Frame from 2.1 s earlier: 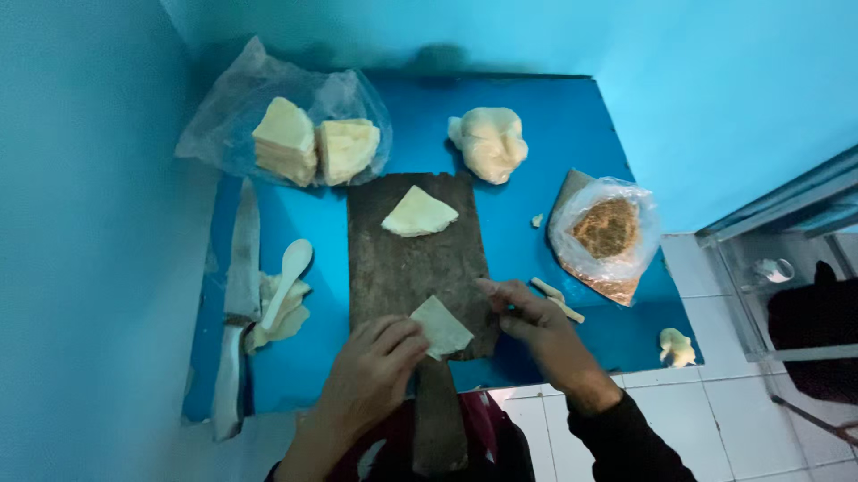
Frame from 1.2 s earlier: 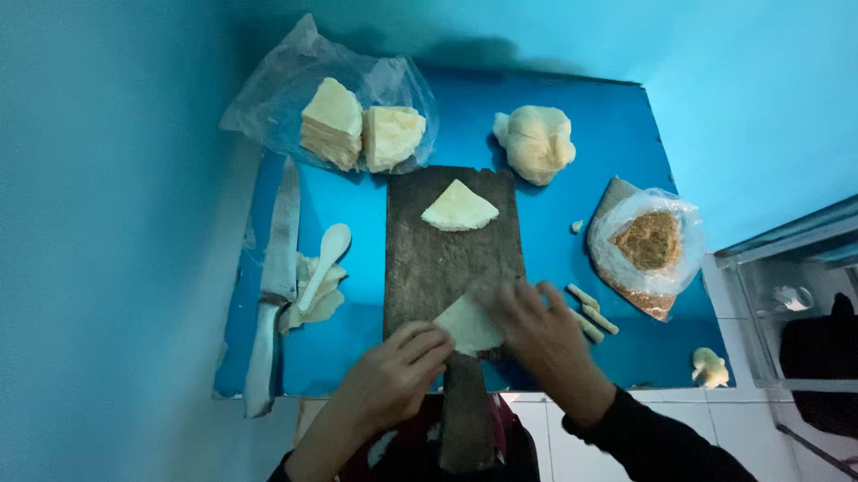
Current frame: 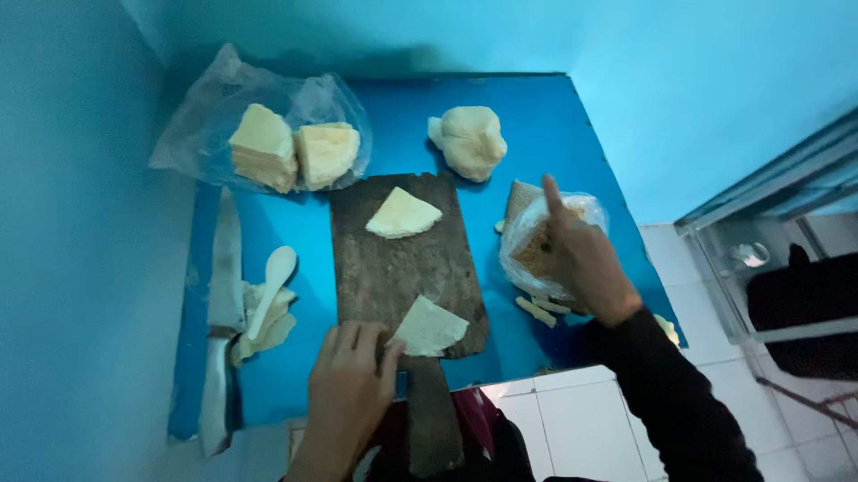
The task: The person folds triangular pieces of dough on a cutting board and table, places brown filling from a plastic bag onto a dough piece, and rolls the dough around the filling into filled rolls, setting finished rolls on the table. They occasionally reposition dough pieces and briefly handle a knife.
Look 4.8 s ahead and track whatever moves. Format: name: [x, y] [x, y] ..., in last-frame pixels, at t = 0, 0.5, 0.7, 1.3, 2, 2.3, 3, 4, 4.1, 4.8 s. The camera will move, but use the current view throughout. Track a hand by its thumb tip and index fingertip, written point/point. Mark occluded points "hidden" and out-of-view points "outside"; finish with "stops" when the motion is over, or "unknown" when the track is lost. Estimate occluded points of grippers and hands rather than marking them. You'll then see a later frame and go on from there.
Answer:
pale dough wrapper: [429, 328] [418, 326] [422, 325] [431, 322] [427, 320] [423, 312] [422, 307] [414, 288] [410, 290] hidden
left hand: [399, 346]/[382, 340] [403, 344]/[388, 343] [404, 341]/[390, 341] [425, 355]/[422, 330] [407, 352]/[412, 341] [412, 330]/[410, 324] [408, 315]/[405, 311] [421, 314]/[401, 266] [397, 288]/[374, 235] [395, 227]/[376, 187]
right hand: [553, 238]/[558, 170] [427, 335]/[413, 259] [453, 338]/[416, 303] [462, 322]/[466, 247] [451, 356]/[433, 275] [444, 330]/[423, 259] [439, 320]/[424, 242] [449, 322]/[427, 266] [437, 305]/[416, 250] [414, 220]/[399, 159]

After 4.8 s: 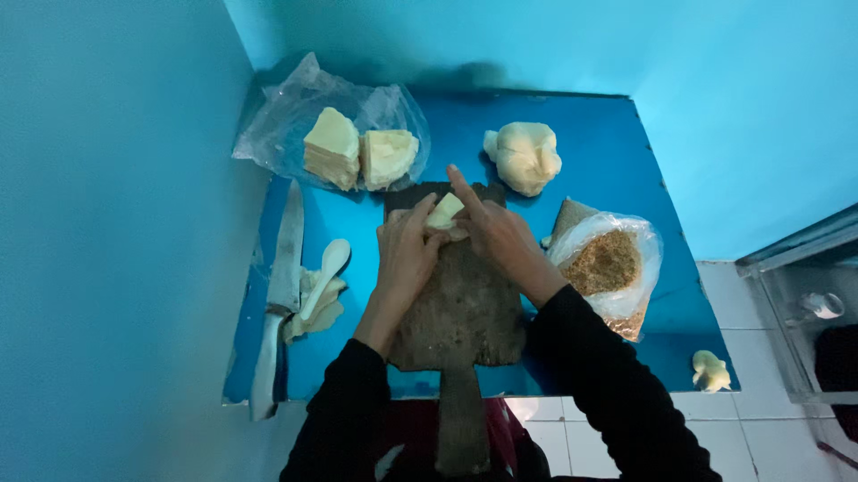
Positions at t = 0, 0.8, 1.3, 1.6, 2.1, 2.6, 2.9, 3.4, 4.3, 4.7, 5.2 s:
pale dough wrapper: hidden [458, 267] [451, 309] [453, 308] [451, 306] [496, 254] [506, 289] [467, 322] [469, 335] stops
thin dough wrapper with holes: hidden hidden hidden hidden hidden [465, 317] [469, 308] [419, 262] stops
left hand: [445, 235]/[431, 195] [437, 234]/[416, 198] [444, 359]/[459, 330] [450, 356]/[461, 330] [446, 358]/[459, 335] [443, 323]/[446, 305] [456, 294]/[449, 287] [425, 318]/[435, 302] [434, 356]/[449, 338] [431, 355]/[446, 341] [435, 364]/[447, 343]
right hand: [464, 229]/[457, 170] [494, 273]/[501, 205] [469, 315]/[476, 240] [471, 313]/[476, 238] [470, 312]/[472, 243] [521, 255]/[542, 184] [508, 272]/[514, 217] [499, 326]/[495, 259] [732, 358]/[712, 316] [736, 447]/[703, 386] [554, 348]/[523, 326]

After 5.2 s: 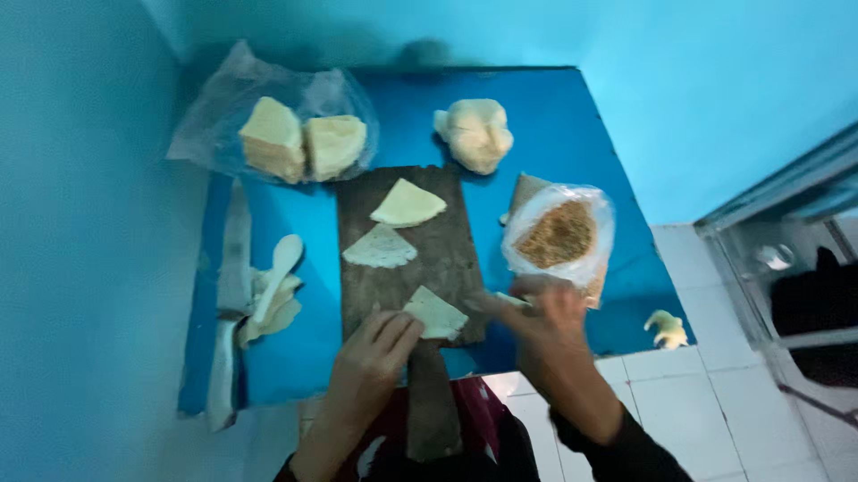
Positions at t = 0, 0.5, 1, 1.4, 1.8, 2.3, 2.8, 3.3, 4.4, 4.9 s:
pale dough wrapper: [434, 315] [427, 314] [427, 312] [431, 315] [431, 315] [420, 309] [421, 310] [421, 305] [421, 298] [420, 297]
left hand: [405, 347]/[415, 325] [408, 346]/[413, 321] [406, 344]/[413, 323] [404, 349]/[412, 324] [404, 337]/[409, 321] [406, 337]/[405, 323] [406, 335]/[405, 323] [401, 334]/[403, 319] [408, 314]/[414, 299] [415, 313]/[415, 309]
right hand: [520, 318]/[488, 299] [460, 305]/[421, 279] [465, 289]/[443, 268] [566, 233]/[569, 201] [547, 242]/[563, 191] [417, 324]/[412, 272] [455, 325]/[425, 277] [458, 338]/[427, 304] [444, 315]/[420, 261] [436, 317]/[425, 241]

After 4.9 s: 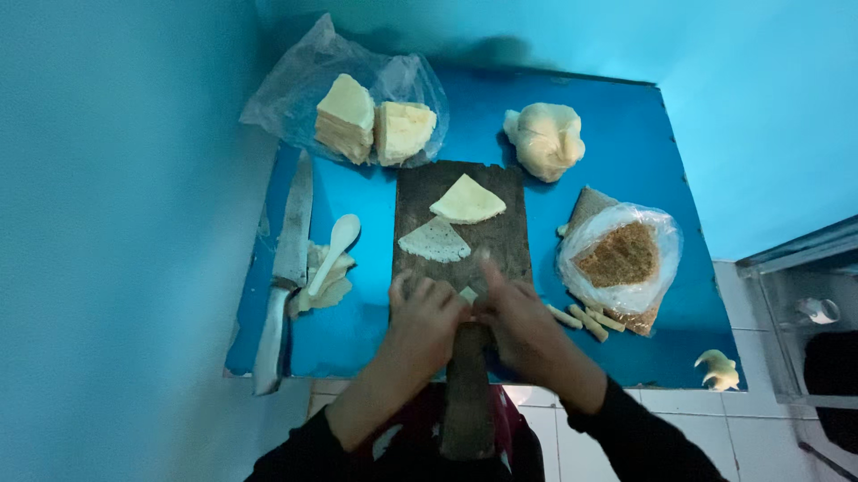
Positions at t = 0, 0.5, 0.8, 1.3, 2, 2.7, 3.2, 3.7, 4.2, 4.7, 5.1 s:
dark wooden cutting board: [463, 261] [463, 261] [463, 261] [463, 261] [463, 261] [463, 261] [463, 261] [463, 261] [461, 256] [340, 247] [290, 272]
thin stack of triangular dough wrappers: [466, 201] [466, 201] [466, 201] [466, 201] [466, 201] [466, 201] [456, 208] [461, 250] [532, 319] [580, 319] [525, 302]
pale dough wrapper: [468, 300] [467, 299] [465, 298] [466, 281] [476, 280] hidden hidden hidden hidden hidden hidden
left hand: [462, 315]/[462, 311] [451, 318]/[452, 313] [452, 323]/[451, 311] [472, 305]/[458, 247] [454, 295]/[469, 279] [422, 245]/[409, 230] [413, 233]/[404, 218] [440, 258]/[441, 221] [473, 390]/[475, 376] [331, 437]/[331, 407] [265, 408]/[280, 398]
right hand: [482, 322]/[487, 245] [491, 319]/[485, 262] [490, 316]/[481, 261] [491, 311]/[482, 244] [505, 298]/[502, 232] [567, 288]/[573, 218] [469, 206]/[481, 132] [474, 242]/[503, 155] [551, 311]/[596, 233] [602, 312]/[658, 236] [543, 293]/[590, 222]

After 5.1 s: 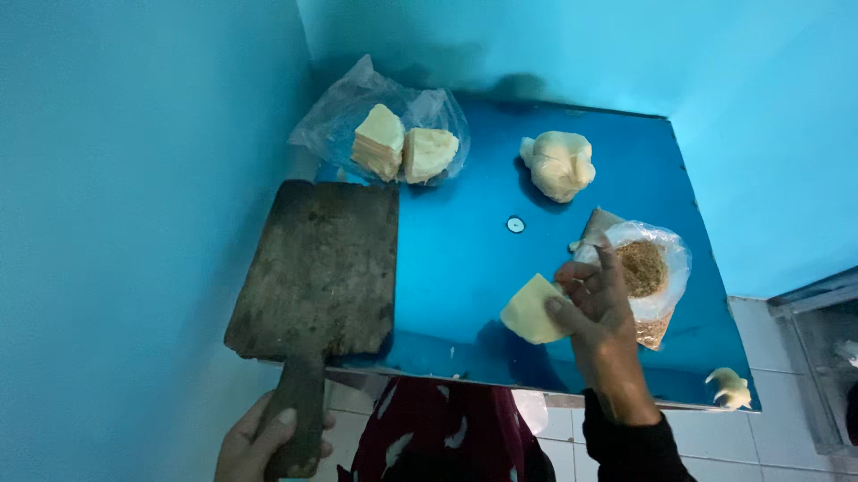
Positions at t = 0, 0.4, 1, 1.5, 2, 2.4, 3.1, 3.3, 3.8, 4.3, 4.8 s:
thin stack of triangular dough wrappers: [538, 311] [486, 308] [482, 337] [479, 329] [479, 331] [478, 327] [476, 323] [474, 321] [455, 256] stops
pale dough wrapper: hidden hidden hidden hidden hidden hidden hidden [521, 316] [498, 333] [503, 336] [503, 339]
left hand: [291, 401]/[303, 395] [315, 394]/[290, 363] [439, 314]/[458, 303] [488, 338]/[465, 297] [470, 323]/[462, 302] [468, 320]/[463, 301] [486, 341]/[471, 299] [476, 333]/[463, 297] [469, 349]/[478, 331] [490, 382]/[495, 356] [473, 353]/[470, 335]
right hand: [554, 302]/[600, 239] [498, 302]/[529, 231] [491, 365]/[509, 292] [503, 337]/[529, 272] [499, 348]/[519, 286] [494, 352]/[518, 286] [505, 337]/[535, 275] [549, 303]/[572, 271] [520, 346]/[531, 299] [532, 349]/[495, 309] [610, 306]/[592, 274]

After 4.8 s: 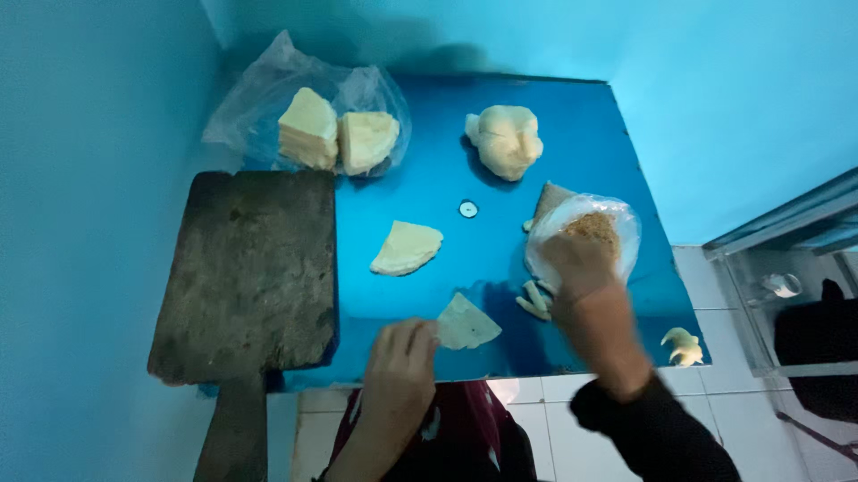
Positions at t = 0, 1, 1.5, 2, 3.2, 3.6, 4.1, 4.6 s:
pale dough wrapper: [464, 324] [455, 322] [459, 320] [464, 320] [460, 319] [459, 311] stops
left hand: [435, 343]/[431, 325] [437, 334]/[426, 325] [436, 331]/[427, 326] [442, 335]/[434, 324] [443, 342]/[448, 335] [441, 326]/[448, 325] stops
right hand: [564, 279]/[545, 250] [457, 327]/[458, 279] [487, 331]/[478, 285] [501, 333]/[500, 277] [497, 337]/[477, 276] [476, 325]/[463, 263] [473, 326]/[467, 281] [472, 329]/[469, 280]

